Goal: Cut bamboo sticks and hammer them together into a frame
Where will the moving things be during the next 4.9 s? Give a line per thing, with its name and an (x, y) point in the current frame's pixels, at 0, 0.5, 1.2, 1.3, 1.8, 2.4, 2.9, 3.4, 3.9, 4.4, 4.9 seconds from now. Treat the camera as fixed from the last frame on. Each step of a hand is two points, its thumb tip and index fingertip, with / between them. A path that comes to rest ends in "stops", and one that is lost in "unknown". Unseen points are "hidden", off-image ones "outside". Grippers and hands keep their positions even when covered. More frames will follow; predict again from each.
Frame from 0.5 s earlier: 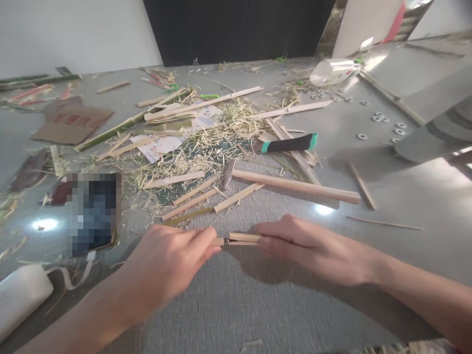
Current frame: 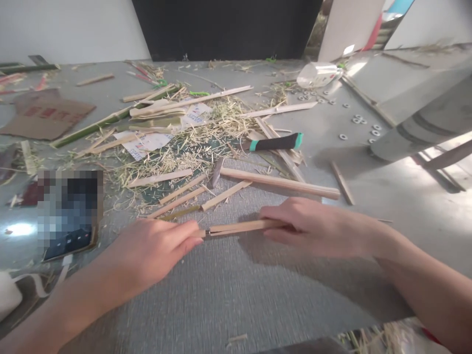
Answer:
wooden-handled hammer: (273, 182) (273, 182) (273, 182) (273, 182) (273, 182) (273, 182) (273, 182) (269, 182) (312, 177) (338, 231) (333, 242)
small wooden-handled carving knife: (198, 234) (196, 227) (196, 228) (200, 232) (201, 220) (201, 217) (201, 216) (192, 217) (201, 221) hidden hidden
pale bamboo stick: (243, 227) (240, 224) (240, 223) (241, 225) (232, 224) (224, 217) (223, 217) (213, 220) (217, 229) (230, 227) (230, 226)
left hand: (196, 236)/(182, 249) (194, 230)/(182, 243) (195, 230)/(184, 243) (196, 232)/(185, 243) (197, 229)/(189, 237) (199, 223)/(192, 235) (202, 233)/(195, 245) (184, 225)/(188, 216) (192, 232)/(187, 227) (204, 235)/(197, 227) (201, 235)/(199, 228)
right hand: (265, 232)/(277, 240) (265, 227)/(272, 243) (264, 226)/(287, 242) (263, 226)/(286, 241) (248, 238)/(263, 250) (245, 243)/(250, 253) (243, 245)/(247, 254) (279, 188)/(284, 177) (344, 201)/(361, 220) (417, 298)/(419, 310) unknown

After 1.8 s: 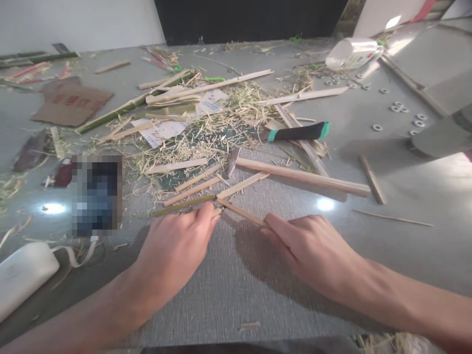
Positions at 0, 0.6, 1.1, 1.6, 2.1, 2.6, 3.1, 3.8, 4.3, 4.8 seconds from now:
wooden-handled hammer: (296, 175) (296, 175) (296, 175) (290, 174) (346, 169) (376, 230) (366, 242) (354, 255) (363, 232) (313, 257)
small wooden-handled carving knife: (215, 209) (218, 206) (218, 205) (209, 205) (218, 210) hidden hidden hidden (196, 206) (204, 209)
pale bamboo stick: (247, 215) (240, 208) (240, 207) (231, 209) (234, 219) (249, 218) (248, 217) (255, 220) (215, 199) (218, 203)
left hand: (211, 217)/(204, 225) (216, 212)/(208, 223) (220, 222)/(211, 233) (202, 213)/(204, 204) (209, 220)/(203, 215) (222, 224)/(214, 216) (218, 224)/(215, 217) (222, 231)/(223, 224) (194, 224)/(202, 220) (198, 225)/(203, 232)
right hand: (264, 231)/(279, 244) (261, 235)/(266, 245) (260, 237)/(263, 246) (302, 180)/(307, 170) (386, 197)/(402, 220) outside unknown

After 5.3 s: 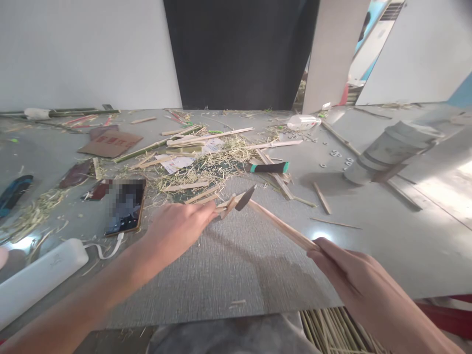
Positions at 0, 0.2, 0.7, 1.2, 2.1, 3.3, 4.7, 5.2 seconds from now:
wooden-handled hammer: (288, 230) (290, 223) (295, 215) (301, 208) (284, 228) (278, 238) (278, 227) (289, 212)
pale bamboo stick: (229, 206) (229, 206) (227, 206) (226, 203) (227, 206) (221, 192) (222, 199) (227, 203)
right hand: (310, 252)/(323, 269) (309, 251)/(322, 269) (308, 248)/(316, 263) (307, 249)/(318, 266) (301, 250)/(313, 267) (287, 262)/(289, 288) (294, 250)/(303, 269) (302, 245)/(315, 262)

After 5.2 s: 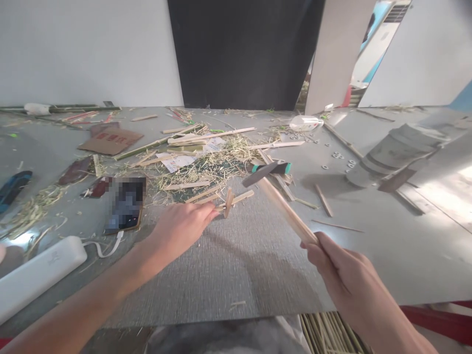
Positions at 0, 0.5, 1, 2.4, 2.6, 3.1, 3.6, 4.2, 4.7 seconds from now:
wooden-handled hammer: (291, 214) (304, 208) (284, 226) (298, 214) stops
small wooden-handled carving knife: (218, 209) (219, 211) (219, 217) hidden (202, 192) (216, 205) (219, 212) (216, 218) (204, 219)
pale bamboo stick: (229, 204) (230, 205) (207, 206) (210, 186) (215, 193) (229, 213) (237, 213) (232, 246) (221, 249)
thin split bamboo stick: hidden hidden (213, 264) (213, 247) (233, 196) (239, 219) (237, 218) (256, 192) (220, 250)
left hand: (213, 213)/(206, 218) (214, 216)/(210, 218) (216, 220)/(211, 223) (199, 192)/(198, 200) (213, 199)/(211, 211) (227, 217)/(220, 227) (229, 226)/(223, 230) (219, 226)/(212, 222) (200, 202)/(199, 206)
right hand: (304, 247)/(317, 265) (310, 247)/(322, 266) (302, 253)/(315, 270) (225, 236)/(224, 242) (232, 203)/(226, 204) (238, 203)/(227, 215) (236, 206)/(232, 221) (251, 191)/(248, 197) (231, 240)/(234, 245)

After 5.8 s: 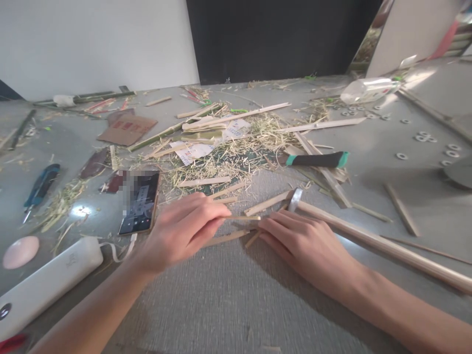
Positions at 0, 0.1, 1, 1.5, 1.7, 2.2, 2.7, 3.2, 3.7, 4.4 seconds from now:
small wooden-handled carving knife: (225, 238) (225, 238) (233, 213) (220, 214) stops
pale bamboo stick: (252, 241) (252, 236) (283, 225) (269, 234) (262, 233) (211, 185) (219, 190) stops
thin split bamboo stick: hidden hidden hidden hidden hidden (251, 217) (295, 308) (273, 310) (250, 253) (216, 194)
flat yellow-green strip: (240, 219) (241, 223) (241, 240) (237, 246) (234, 250) stops
left hand: (217, 216)/(229, 219) (218, 219)/(226, 224) (237, 241)/(232, 234) (250, 248)/(258, 238) (242, 236)/(245, 236) (204, 189)/(204, 189) (244, 249)/(258, 241) (240, 235)/(247, 240) (255, 265)/(261, 260) (210, 200)/(208, 201)
right hand: (263, 236)/(269, 240) (264, 232)/(269, 236) (288, 210)/(281, 208) (281, 234)/(285, 229) (277, 242)/(278, 235) (270, 219)/(263, 220) (272, 229)/(266, 238) (286, 281)/(293, 287) (273, 248)/(270, 252) (273, 249)/(272, 248)

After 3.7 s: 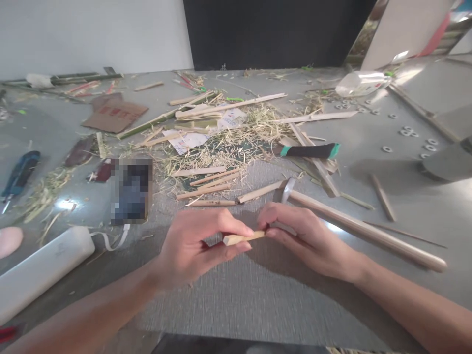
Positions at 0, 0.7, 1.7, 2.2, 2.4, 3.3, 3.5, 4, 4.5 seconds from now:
wooden-handled hammer: (360, 228) (360, 228) (360, 228) (360, 228) (360, 228) (325, 182) (299, 150) (285, 150) (285, 150)
thin split bamboo stick: (245, 237) (211, 183) (232, 185) (241, 211) (240, 220) (244, 226) (241, 221) (204, 196) (223, 200)
left hand: (249, 247)/(256, 242) (205, 189)/(203, 190) (209, 186)/(211, 189) (227, 215)/(229, 211) (233, 225)/(239, 223) (237, 217)/(246, 222) (234, 215)/(242, 220) (189, 176)/(200, 169) (215, 195)/(216, 174)
right hand: (266, 233)/(263, 236) (267, 233)/(265, 233) (276, 214)/(275, 190) (271, 213)/(268, 218) (264, 222)/(260, 224) (313, 183)/(314, 188) (276, 151)/(278, 154) (222, 201)/(227, 195) (294, 146)/(295, 143)

